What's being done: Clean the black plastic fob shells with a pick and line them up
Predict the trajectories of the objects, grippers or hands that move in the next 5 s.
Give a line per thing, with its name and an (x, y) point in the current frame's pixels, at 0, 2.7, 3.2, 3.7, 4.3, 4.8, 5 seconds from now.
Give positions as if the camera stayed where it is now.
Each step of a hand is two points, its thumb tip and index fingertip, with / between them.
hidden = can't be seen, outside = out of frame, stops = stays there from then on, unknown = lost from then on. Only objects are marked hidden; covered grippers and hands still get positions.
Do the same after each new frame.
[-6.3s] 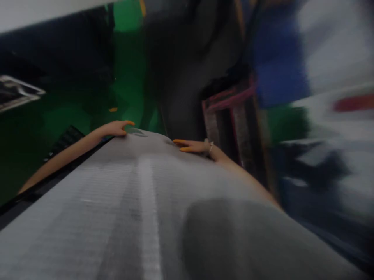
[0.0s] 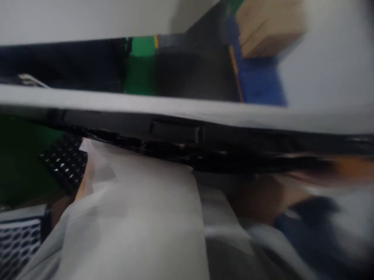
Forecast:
black plastic compartment tray: hidden hidden hidden (201, 90) (162, 155) (137, 175) (119, 180)
white translucent liner sheet: hidden hidden outside outside (122, 84) (111, 98) (111, 103)

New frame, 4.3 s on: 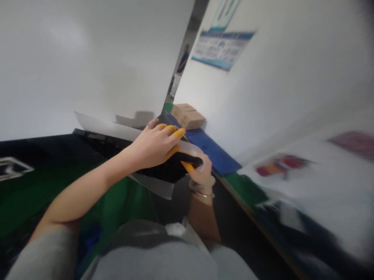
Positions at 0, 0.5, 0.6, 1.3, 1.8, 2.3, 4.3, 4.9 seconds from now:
black plastic compartment tray: (146, 163) (133, 180) (121, 187) (140, 183) (152, 176) (152, 173) (166, 163) (158, 173)
white translucent liner sheet: (126, 132) (121, 137) (121, 138) (130, 139) (165, 137) (152, 138) (170, 127) (166, 132)
left hand: (176, 145)/(177, 138) (171, 144)/(164, 146) (170, 141)/(162, 144) (165, 137)/(159, 141) (161, 125)/(153, 129) (166, 136)/(156, 137) (106, 132)/(102, 129) (112, 137)/(108, 127)
right hand: (178, 162)/(180, 159) (176, 153)/(194, 135) (176, 156)/(197, 150) (175, 152)/(186, 146) (176, 159)/(190, 152) (183, 156)/(192, 153) unknown

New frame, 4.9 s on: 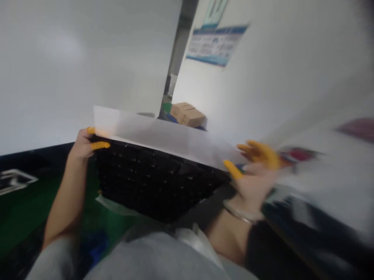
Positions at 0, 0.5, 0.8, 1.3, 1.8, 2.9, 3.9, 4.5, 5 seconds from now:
black plastic compartment tray: (158, 179) (149, 183) (145, 179) (145, 180) (148, 189) (151, 188) (158, 203) (156, 201) (159, 198)
white translucent liner sheet: (164, 136) (149, 153) (161, 153) (156, 159) (161, 161) (161, 153) (165, 173) (162, 174) (162, 175)
left hand: (109, 146)/(104, 136) (111, 154)/(112, 150) (113, 154)/(115, 156) (118, 159)/(119, 160) (121, 157)/(117, 158) (113, 155)/(109, 149) (131, 166)/(131, 166) (132, 158)/(132, 162) (128, 162)/(131, 163)
right hand: (232, 162)/(249, 147) (184, 176)/(190, 149) (177, 168)/(177, 164) (175, 165)/(171, 160) (171, 163)/(171, 161) (185, 165)/(184, 155) (167, 177)/(170, 161) (167, 179)/(170, 174) (168, 182)/(174, 181)

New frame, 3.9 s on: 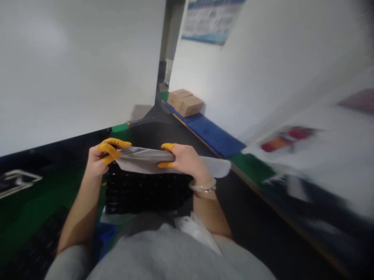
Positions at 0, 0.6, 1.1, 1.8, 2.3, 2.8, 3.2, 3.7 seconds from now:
black plastic compartment tray: (149, 188) (147, 187) (149, 184) (150, 185) (149, 181) (144, 176) (133, 153) (144, 148)
white translucent liner sheet: (155, 160) (152, 161) (152, 163) (162, 159) (158, 156) (147, 153) (159, 135) (179, 122)
left hand: (119, 156)/(118, 156) (119, 147)/(120, 151) (115, 151)/(119, 153) (131, 156)/(126, 146) (130, 154)/(125, 145) (110, 164)/(101, 144) (113, 180)/(97, 177) (110, 178)/(111, 177)
right hand: (158, 164)/(161, 148) (159, 166)/(162, 161) (160, 169)/(165, 167) (152, 167)/(152, 144) (162, 157)/(160, 149) (156, 155)/(160, 152) (162, 148)/(170, 146) (168, 140)/(179, 143)

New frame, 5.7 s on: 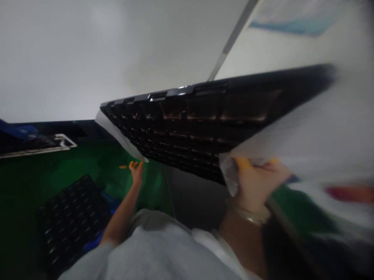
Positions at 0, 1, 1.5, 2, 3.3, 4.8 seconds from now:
black plastic compartment tray: hidden (171, 147) (178, 164) (208, 190) outside outside
white translucent liner sheet: hidden (238, 156) (234, 194) outside (193, 250) outside

